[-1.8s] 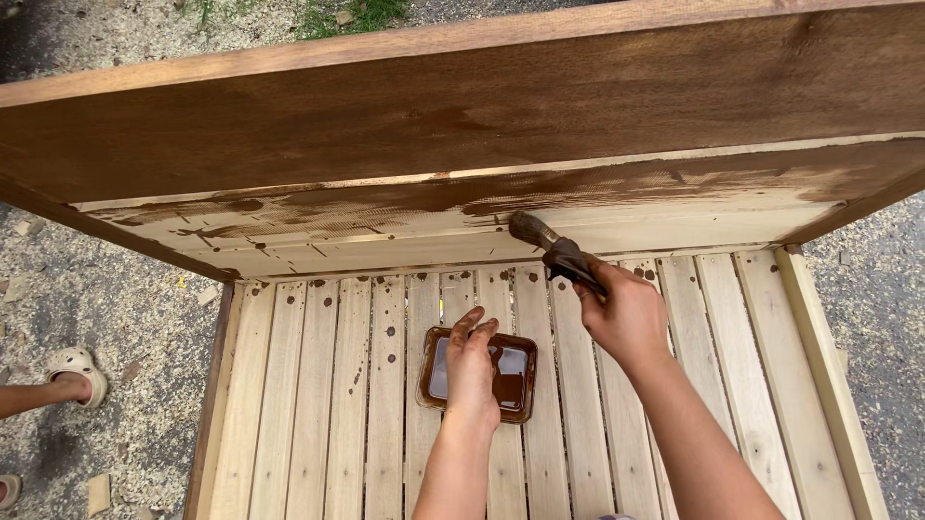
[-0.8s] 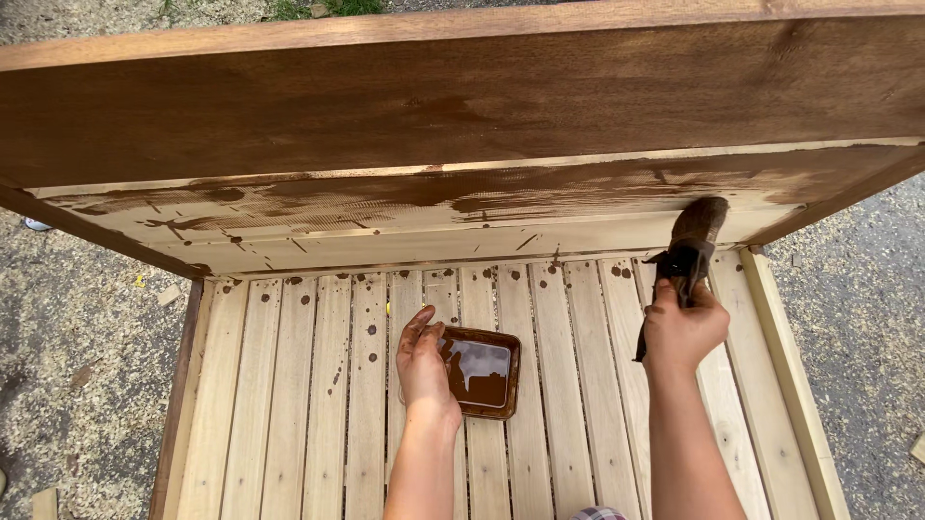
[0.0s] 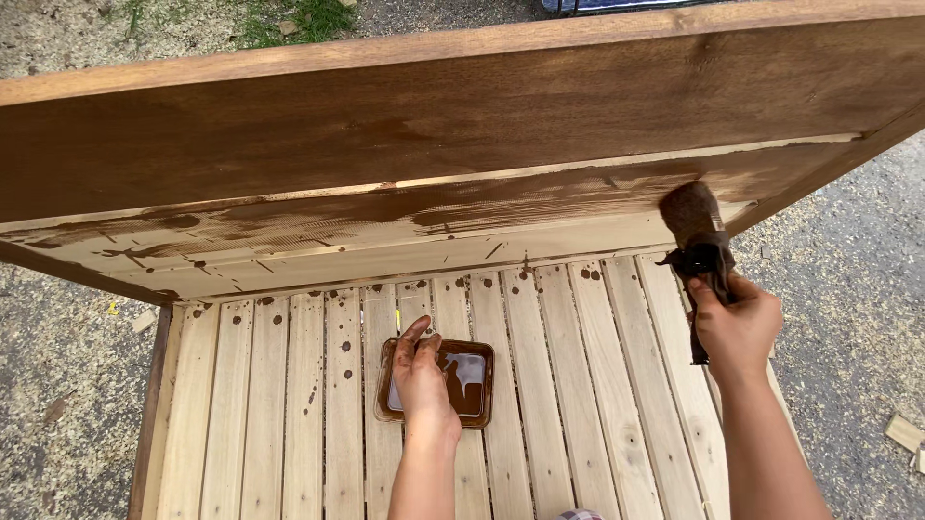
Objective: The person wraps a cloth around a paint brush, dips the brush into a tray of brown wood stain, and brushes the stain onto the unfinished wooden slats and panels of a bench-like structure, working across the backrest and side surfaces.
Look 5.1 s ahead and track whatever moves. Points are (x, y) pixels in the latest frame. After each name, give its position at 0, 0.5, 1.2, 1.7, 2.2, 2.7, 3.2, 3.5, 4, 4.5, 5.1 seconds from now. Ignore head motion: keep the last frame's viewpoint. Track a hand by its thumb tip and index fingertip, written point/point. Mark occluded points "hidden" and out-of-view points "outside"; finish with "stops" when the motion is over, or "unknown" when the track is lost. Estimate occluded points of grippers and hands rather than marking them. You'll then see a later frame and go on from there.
paint brush with orange and black handle: (702, 253) (470, 344) (462, 388) (466, 388) (516, 260) (707, 236) (527, 247) (700, 258) (365, 286) (716, 248) (525, 244)
dark stained cloth: (699, 267) (477, 346) (468, 392) (476, 398) (522, 271) (698, 247) (534, 258) (694, 269) (364, 297) (712, 261) (530, 254)
left hand: (433, 341)/(429, 321) (366, 372)/(359, 351) (363, 384)/(357, 362) (367, 381)/(359, 359) (380, 371)/(374, 350) (409, 351)/(404, 328) (378, 349)/(371, 326) (403, 350)/(396, 327) (323, 377)/(309, 355) (365, 366)/(357, 345) (360, 361)/(351, 338)
right hand: (693, 279)/(699, 276) (476, 362)/(481, 362) (491, 410)/(480, 383) (490, 421)/(489, 404) (545, 295)/(547, 283) (683, 264)/(683, 253) (556, 289)/(556, 279) (690, 285)/(702, 273) (387, 335)/(389, 309) (704, 273)/(712, 271) (546, 282)/(547, 268)

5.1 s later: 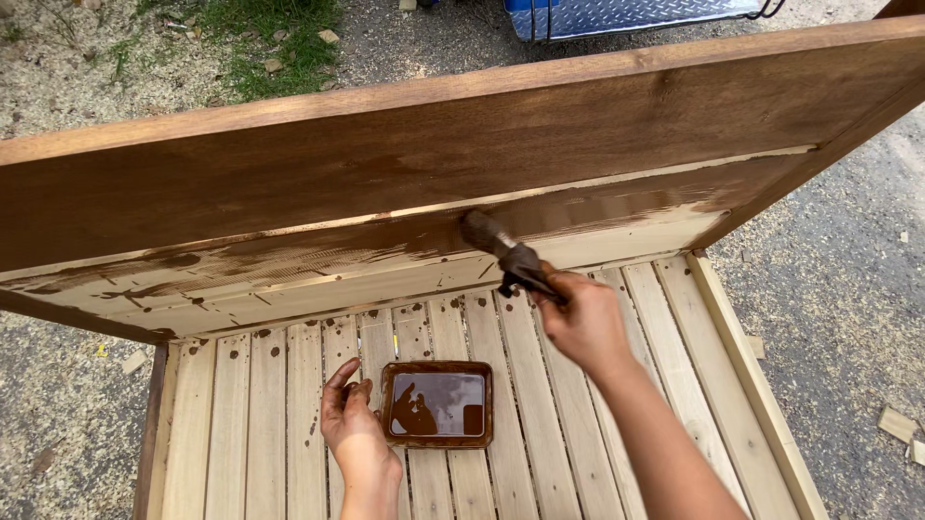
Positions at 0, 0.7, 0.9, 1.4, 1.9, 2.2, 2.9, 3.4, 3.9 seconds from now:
paint brush with orange and black handle: (517, 260) (521, 303) (475, 318) (435, 358) (408, 379) (400, 375) (433, 373) (408, 391) (412, 401)
dark stained cloth: (523, 270) (520, 314) (480, 327) (430, 367) (397, 388) (401, 394) (446, 390) (422, 427) (427, 440)
left hand: (363, 385)/(353, 363) (500, 363)/(502, 353) (488, 359)/(497, 354) (454, 382)/(405, 374) (406, 379)/(400, 387) (379, 365)/(399, 372) (410, 356)/(431, 373) (380, 370)/(398, 398) (376, 381)/(417, 383)
right hand: (541, 296)/(540, 282) (531, 322)/(527, 327) (502, 341)/(490, 355) (488, 342)/(492, 364) (411, 379)/(410, 397) (403, 384)/(406, 408) (465, 360)/(462, 391) (409, 396)/(420, 431) (417, 410)/(421, 436)

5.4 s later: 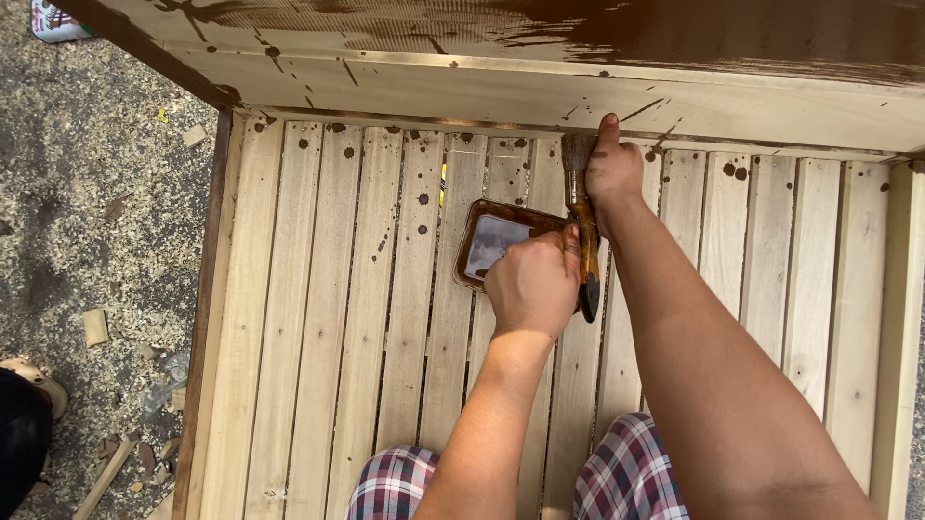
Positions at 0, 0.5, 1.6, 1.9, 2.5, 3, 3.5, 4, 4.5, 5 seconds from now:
paint brush with orange and black handle: (582, 220) (581, 221) (532, 167) (549, 159) (540, 196) (537, 182) (557, 167) (536, 174) (560, 188) (567, 178)
dark stained cloth: (561, 234) (537, 227) (536, 211) (536, 183) (514, 215) (508, 197) (549, 188) (542, 193) (538, 205) (546, 187)
left hand: (577, 227)/(565, 260) (568, 216)/(550, 219) (523, 168)/(527, 195) (511, 152)/(537, 159) (476, 176)/(509, 173) (464, 167)/(494, 170) (547, 177)/(534, 191) (541, 192)/(531, 204) (558, 216)/(543, 220) (555, 185)/(552, 193)
right hand: (619, 111)/(597, 155) (622, 112)/(588, 151) (537, 206)/(548, 215) (544, 188)/(571, 210) (552, 198)/(553, 245) (556, 182)/(544, 216) (567, 181)/(571, 199) (545, 204)/(552, 215) (565, 195)/(570, 226) (580, 183)/(575, 207)

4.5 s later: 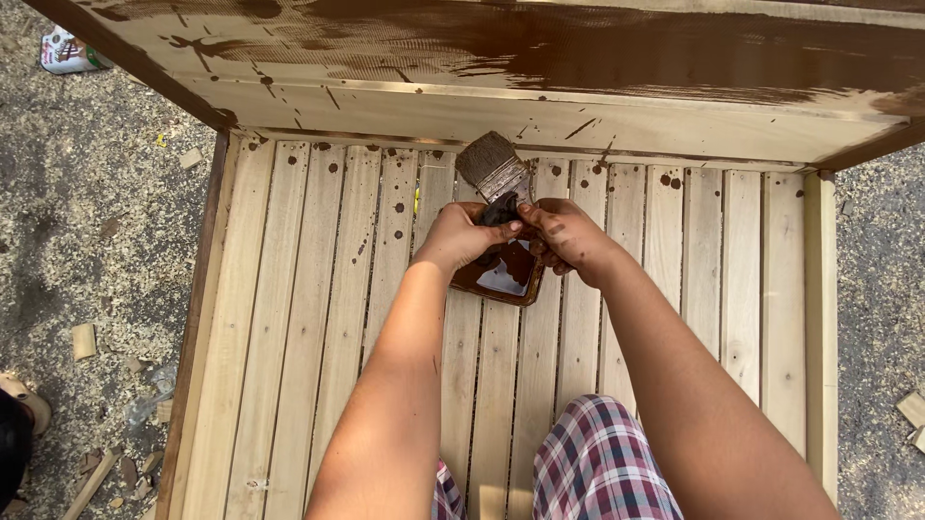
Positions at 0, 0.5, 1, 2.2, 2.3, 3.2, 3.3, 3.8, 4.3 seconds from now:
paint brush with orange and black handle: (515, 198) (520, 188) (502, 192) (521, 201) (528, 204) (544, 169) (573, 195) (604, 182) (566, 209)
dark stained cloth: (499, 214) (505, 198) (504, 246) (503, 210) (508, 217) (539, 272) (551, 227) (537, 203) (523, 181)
left hand: (516, 223)/(505, 227) (512, 196)/(512, 204) (492, 207)/(489, 212) (477, 194)/(503, 176) (487, 199)/(510, 186) (535, 213)/(543, 215) (538, 228)/(547, 233) (546, 239)/(545, 242) (516, 181)/(506, 161)
right hand: (518, 203)/(526, 231) (531, 193)/(528, 213) (504, 198)/(509, 213) (482, 137)/(497, 172) (483, 155)/(497, 180) (570, 118)/(562, 129) (577, 126)/(570, 141) (637, 116)/(623, 124) (561, 111)/(565, 141)

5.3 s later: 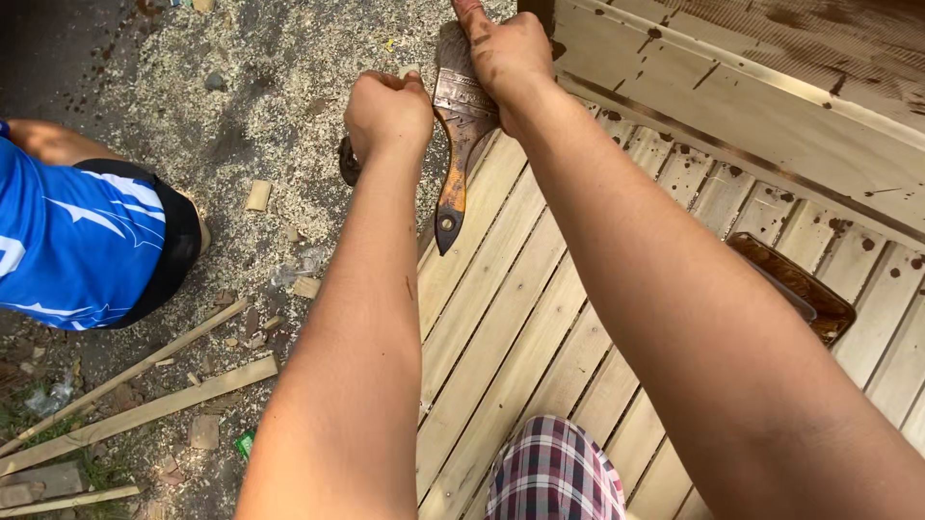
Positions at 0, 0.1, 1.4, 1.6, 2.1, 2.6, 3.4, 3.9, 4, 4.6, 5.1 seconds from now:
paint brush with orange and black handle: (461, 137) (483, 133) (920, 268) outside outside outside outside outside outside outside (877, 265)
dark stained cloth: (350, 159) (375, 193) (438, 201) stops
left hand: (413, 84)/(401, 97) (441, 73)/(444, 104) (911, 235)/(904, 229) outside outside outside (826, 242)/(845, 234) (734, 247)/(743, 233) (764, 257)/(774, 238) (679, 263)/(671, 236) (680, 290)/(665, 270)
right hand: outside/(473, 44) outside/(506, 26) outside outside outside outside outside outside outside outside (856, 244)/(887, 215)

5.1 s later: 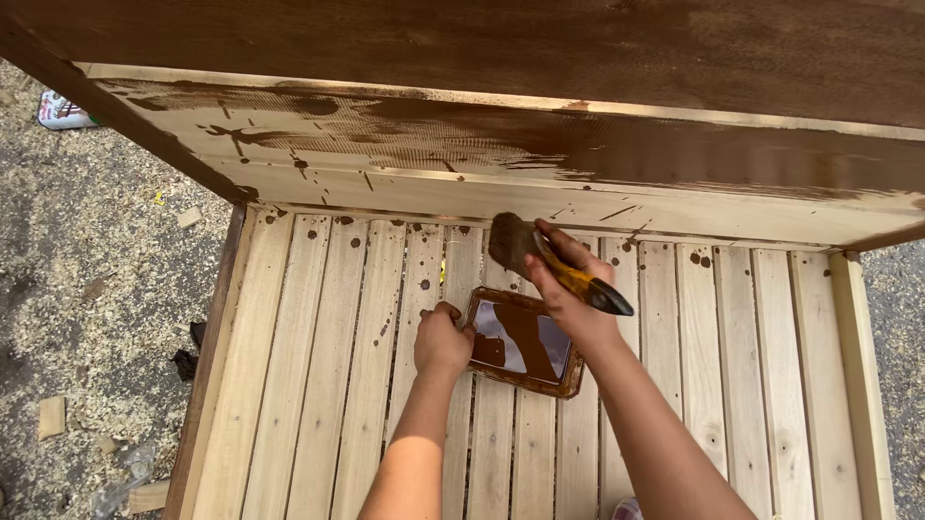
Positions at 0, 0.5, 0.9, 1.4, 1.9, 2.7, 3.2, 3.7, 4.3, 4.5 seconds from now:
paint brush with orange and black handle: (554, 266) (592, 247) (887, 292) outside outside (535, 200) (512, 236) (462, 227) (613, 285) (555, 309)
left hand: (472, 329)/(456, 315) (490, 303)/(485, 284) (606, 286)/(606, 264) (683, 264)/(673, 241) (599, 262)/(591, 240) (430, 232)/(425, 226) (424, 268)/(421, 263) (450, 292)/(441, 286) (468, 313)/(453, 307) (479, 327)/(474, 318)
right hand: (531, 257)/(542, 225) (579, 234)/(586, 204) (876, 270)/outside outside outside (534, 177)/(592, 153) (489, 210)/(521, 174) (467, 193)/(494, 159) (592, 273)/(599, 247) (537, 309)/(538, 294)

